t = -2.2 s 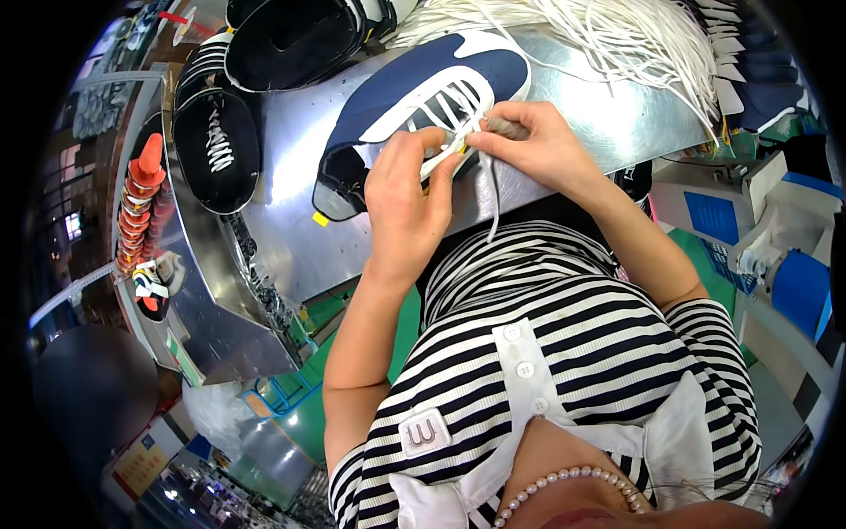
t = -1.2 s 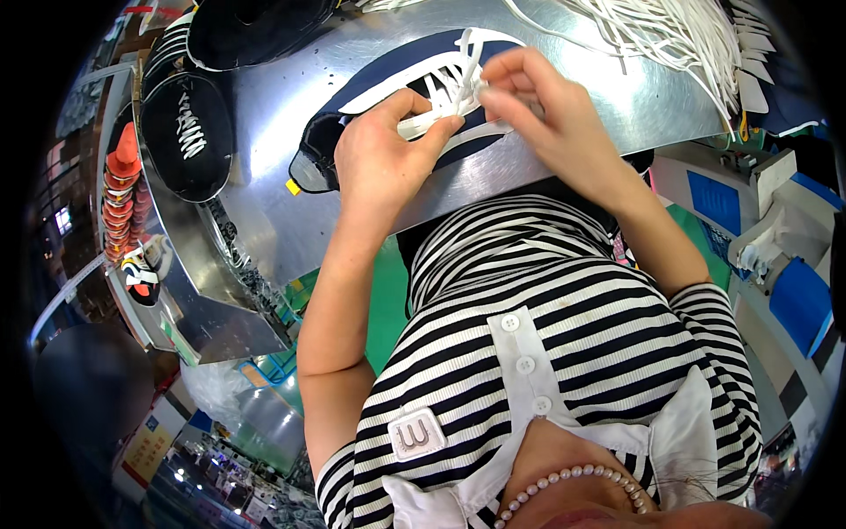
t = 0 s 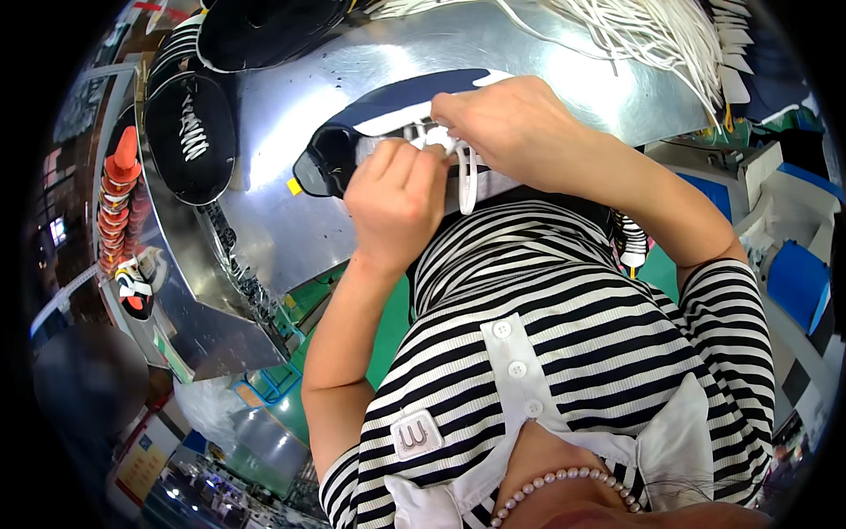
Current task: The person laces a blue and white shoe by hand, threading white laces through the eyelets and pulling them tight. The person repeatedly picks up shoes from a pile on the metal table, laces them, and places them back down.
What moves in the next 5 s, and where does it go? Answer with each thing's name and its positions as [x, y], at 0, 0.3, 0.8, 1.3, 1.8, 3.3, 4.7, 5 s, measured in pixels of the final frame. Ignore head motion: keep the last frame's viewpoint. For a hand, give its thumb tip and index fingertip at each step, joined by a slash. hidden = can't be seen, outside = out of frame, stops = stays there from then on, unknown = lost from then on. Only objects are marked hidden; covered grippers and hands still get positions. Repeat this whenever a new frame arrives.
blue and white shoe upper: [416, 132] [422, 125] [412, 138] [409, 141] [414, 141] [425, 123] [404, 118] [401, 122]
white shoelace: [456, 156] [459, 119] [451, 127] [451, 135] [434, 150] [451, 116] [426, 100] [423, 107]
gray-handled lacing hook: hidden hidden [464, 71] [493, 103] hidden [490, 161] [473, 103] [470, 119]
left hand: [439, 158]/[440, 151] [450, 156]/[444, 151] [431, 126]/[381, 98] [431, 125]/[397, 111] [420, 137]/[408, 112] [410, 106]/[394, 90] [425, 144]/[406, 131] [431, 144]/[406, 136]
right hand: [462, 130]/[449, 114] [452, 25]/[443, 8] [435, 95]/[434, 80] [458, 104]/[460, 96] [427, 127]/[430, 112] [467, 175]/[457, 160] [434, 114]/[438, 113] [443, 129]/[447, 114]

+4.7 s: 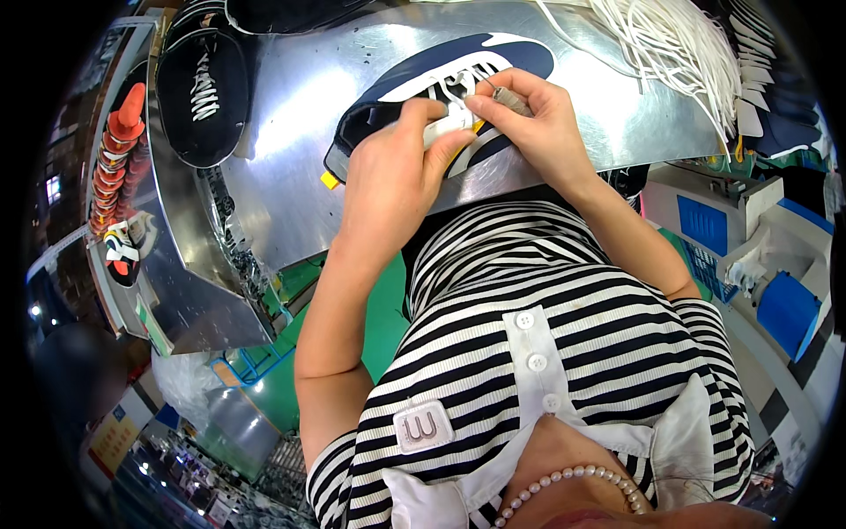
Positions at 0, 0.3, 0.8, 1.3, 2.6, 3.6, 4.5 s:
blue and white shoe upper: [436, 103] [432, 107] [437, 108] [453, 126] [463, 107] [198, 106] hidden
white shoelace: [461, 89] [458, 95] [463, 90] [494, 119] [478, 107] [204, 112] hidden
gray-handled lacing hook: [508, 99] [503, 114] [507, 83] [509, 55] [529, 83] [528, 76] outside
blue and white shoe upper: hidden hidden hidden hidden hidden outside [226, 33]
left hand: [454, 132]/[436, 116] [459, 133]/[434, 121] [466, 140]/[465, 121] [472, 176]/[453, 164] [458, 138]/[419, 90] [223, 60]/[216, 48] [187, 80]/[167, 79]
right hand: [468, 104]/[471, 103] [476, 119]/[480, 106] [474, 124]/[485, 127] [484, 62]/[490, 52] [522, 88]/[527, 81] [505, 76]/[508, 72] [533, 8]/[535, 4]

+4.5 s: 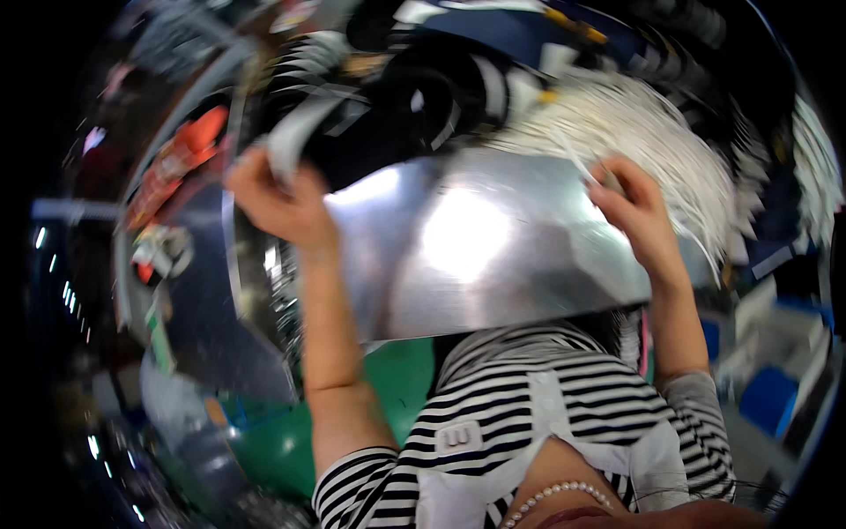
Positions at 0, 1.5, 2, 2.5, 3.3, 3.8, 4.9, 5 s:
gray-handled lacing hook: [609, 183] hidden [577, 273] [490, 222] [526, 250] [541, 252] [569, 195] [568, 221]
blue and white shoe upper: [360, 130] [437, 299] [437, 299] [418, 256] [460, 245] [463, 247] [467, 229] [470, 235]
white shoelace: [576, 156] hidden [562, 266] [554, 236] [510, 252] [522, 273] [531, 265] [530, 272]
right hand: [592, 192]/[593, 184] [578, 289]/[578, 280] [556, 274]/[553, 268] [469, 224]/[468, 224] [504, 255]/[506, 257] [524, 248]/[524, 243] [534, 202]/[546, 182] [538, 226]/[554, 207]

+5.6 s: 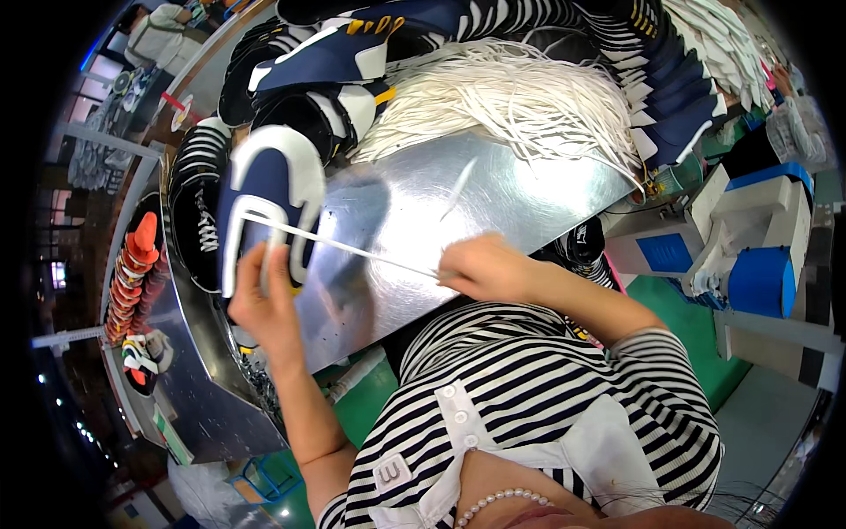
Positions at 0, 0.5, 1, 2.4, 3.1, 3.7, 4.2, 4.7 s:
gray-handled lacing hook: [429, 206] [430, 213] [399, 183] hidden [437, 192] [441, 193] [440, 193] [478, 166]
blue and white shoe upper: [271, 218] [359, 237] [356, 241] [364, 250] [356, 241] [362, 246] [361, 242] [390, 214]
white shoelace: [354, 250] [407, 215] [382, 205] [403, 198] [422, 276] [423, 279] [423, 278] [297, 251]
left hand: [277, 250]/[269, 244] [390, 251]/[382, 244] [402, 245]/[382, 242] [398, 253]/[395, 238] [362, 256]/[371, 256] [400, 256]/[404, 265] [382, 247]/[384, 248] [207, 299]/[206, 300]
right hand: [443, 285]/[451, 277] [408, 231]/[404, 222] [377, 194]/[374, 186] [401, 245]/[410, 231] [413, 224]/[412, 183] [414, 222]/[416, 184] [413, 218]/[418, 196] [454, 184]/[454, 169]

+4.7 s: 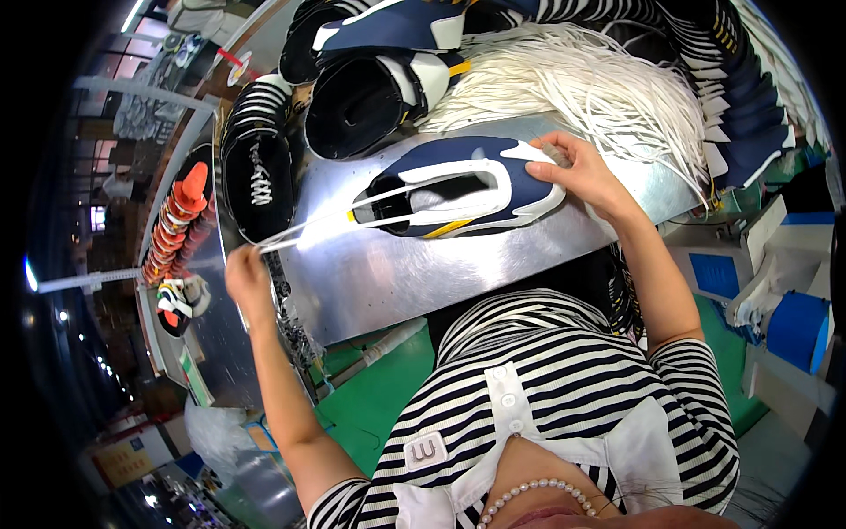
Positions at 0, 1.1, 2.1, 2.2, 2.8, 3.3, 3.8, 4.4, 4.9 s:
gray-handled lacing hook: [554, 153] [489, 175] hidden hidden hidden hidden [501, 225] [486, 221] [474, 218]
blue and white shoe upper: [457, 188] [432, 209] [439, 198] [434, 203] [435, 208] [435, 209] [445, 203] [441, 199] [454, 210]
white shoelace: [354, 212] [471, 189] [486, 221] [477, 241] [486, 221] [472, 199] [474, 198] [461, 190] [475, 236]
left hand: [253, 250]/[253, 251] [441, 169]/[460, 194] [461, 203]/[457, 196] [466, 201]/[460, 186] [466, 202]/[461, 195] [434, 255]/[428, 249] [459, 227]/[435, 212] [464, 234]/[453, 214] [471, 248]/[458, 238]
right hand: [528, 167]/[529, 152] [469, 187]/[473, 164] [481, 198]/[486, 193] [469, 200]/[475, 195] [469, 169]/[467, 161] [469, 156]/[472, 147] [493, 232]/[492, 215] [465, 226]/[473, 211] [474, 227]/[471, 216]

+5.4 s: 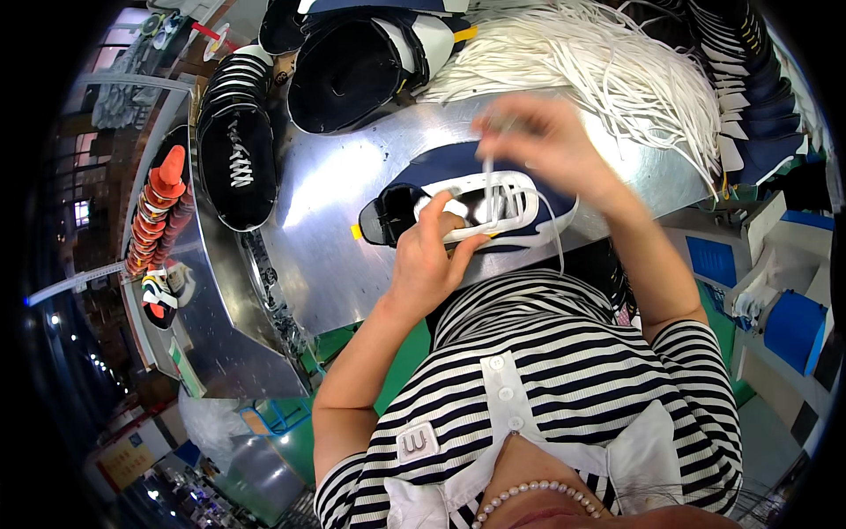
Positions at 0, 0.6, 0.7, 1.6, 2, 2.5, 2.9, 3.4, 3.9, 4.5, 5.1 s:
gray-handled lacing hook: [516, 126] [514, 194] [511, 193] [549, 193] [545, 170] [532, 182] [521, 193] [521, 144] [542, 174] hidden hidden
blue and white shoe upper: [465, 198] [454, 203] [453, 203] [471, 184] [469, 183] [440, 150] [454, 152] [448, 166] [452, 167] [452, 174] [451, 182]
white shoelace: [492, 192] [483, 214] [483, 213] [503, 188] [497, 187] [464, 141] [492, 159] [487, 154] [494, 146] [485, 164] [481, 208]
left hand: [480, 241]/[448, 196] [463, 202]/[436, 182] [456, 202]/[430, 181] [471, 181]/[444, 159] [448, 192]/[429, 157] [461, 177]/[444, 167] [478, 195]/[471, 174] [474, 190]/[463, 166] [486, 187]/[463, 178] [493, 203]/[484, 194] [479, 211]/[474, 207]
right hand: [485, 150]/[477, 131] [492, 196]/[500, 187] [493, 196]/[501, 190] [546, 203]/[548, 181] [530, 181]/[541, 163] [549, 303]/[541, 293] [494, 207]/[489, 205] [498, 147]/[495, 136] [518, 170]/[526, 165] [494, 181]/[506, 182] [500, 189]/[494, 172]

